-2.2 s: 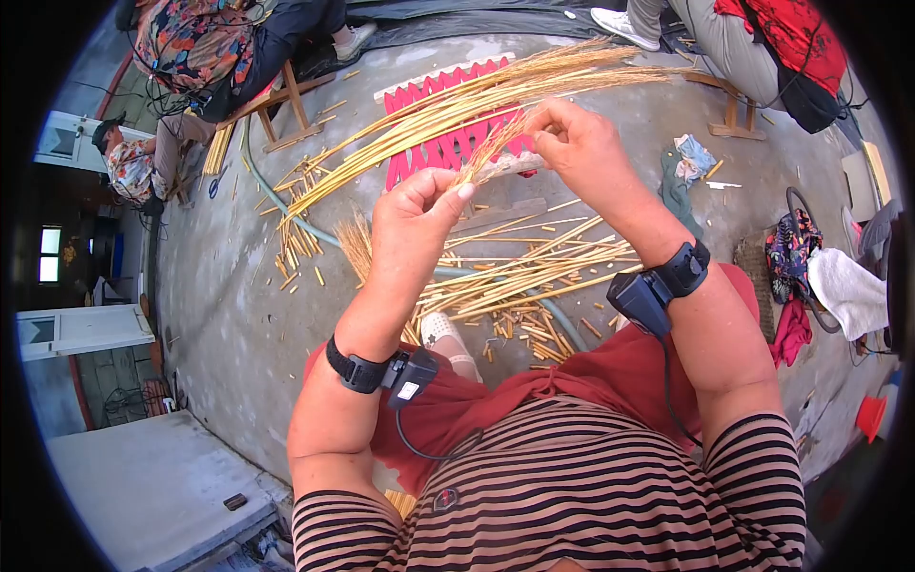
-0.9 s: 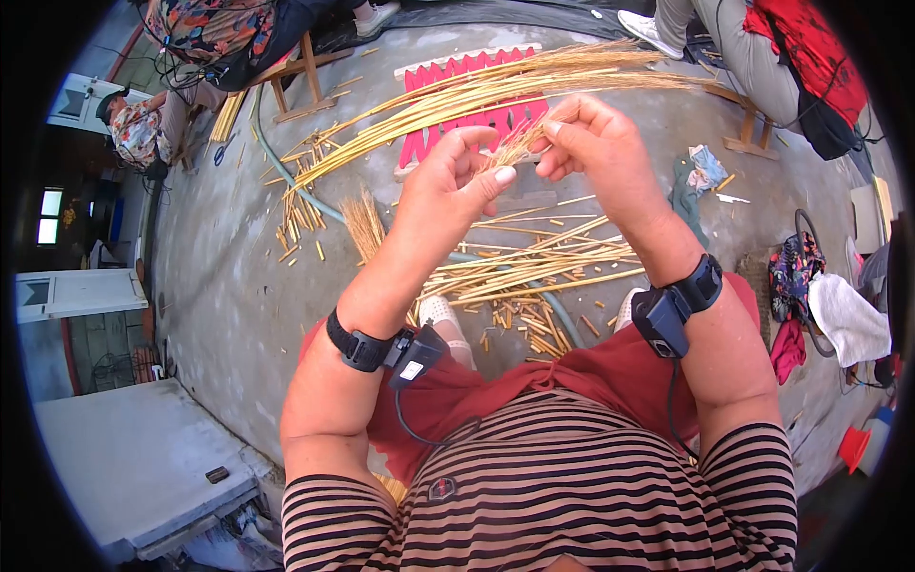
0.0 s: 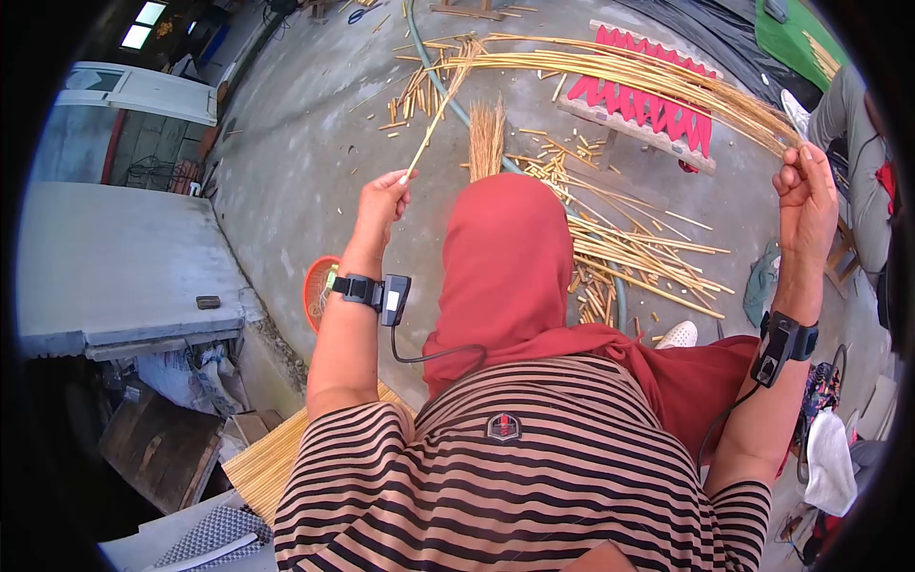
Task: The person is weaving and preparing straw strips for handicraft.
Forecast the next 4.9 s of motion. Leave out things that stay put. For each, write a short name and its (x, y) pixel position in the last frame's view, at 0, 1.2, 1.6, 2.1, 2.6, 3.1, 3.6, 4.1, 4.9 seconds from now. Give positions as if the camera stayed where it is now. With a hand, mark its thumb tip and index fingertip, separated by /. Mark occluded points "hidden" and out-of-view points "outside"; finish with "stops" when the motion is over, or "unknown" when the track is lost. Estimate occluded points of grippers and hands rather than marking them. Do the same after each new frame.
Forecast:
straw stalk with feathery seed head: hidden hidden (759, 135) (780, 155) (776, 143) (750, 116) (753, 121) (760, 117) (736, 86)
left hand: (409, 184)/(419, 178) (563, 21)/(574, 16) (704, 113)/(706, 107) (705, 118)/(702, 116) (623, 120)/(624, 115) (691, 127)/(698, 129) (713, 138)/(712, 133) (712, 133)/(714, 133) (717, 122)/(714, 120)
right hand: (806, 154)/(798, 144) (712, 198)/(711, 198) (707, 255)/(701, 244) (709, 256)/(704, 242) (798, 152)/(788, 155) (745, 125)/(734, 128) (724, 135)/(720, 144) (722, 144)/(721, 151) (764, 141)/(759, 148)

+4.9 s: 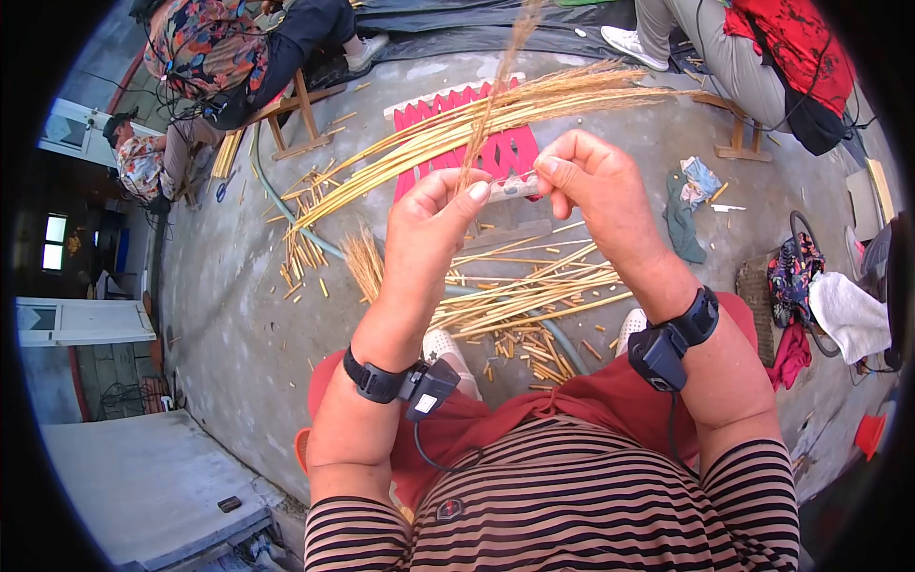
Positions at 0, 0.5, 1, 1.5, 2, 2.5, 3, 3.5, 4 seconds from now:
straw stalk with feathery seed head: (483, 126) (470, 123) (472, 124) (478, 125) (485, 129) (530, 138) (532, 131) (515, 131) (514, 130)
left hand: (481, 188)/(483, 182) (482, 183)/(482, 187) (481, 185)/(486, 190) (485, 188)/(490, 193) (501, 195)/(496, 180) (512, 192)/(534, 190) (504, 193)/(514, 197) (495, 190)/(507, 195) (499, 191)/(505, 191)
right hand: (543, 161)/(543, 173) (541, 172)/(536, 165) (527, 190)/(525, 183) (560, 155)/(566, 151) (520, 178)/(520, 168) (530, 167)/(525, 168) (525, 177)/(524, 177) (527, 182)/(522, 185) (528, 184)/(525, 186)

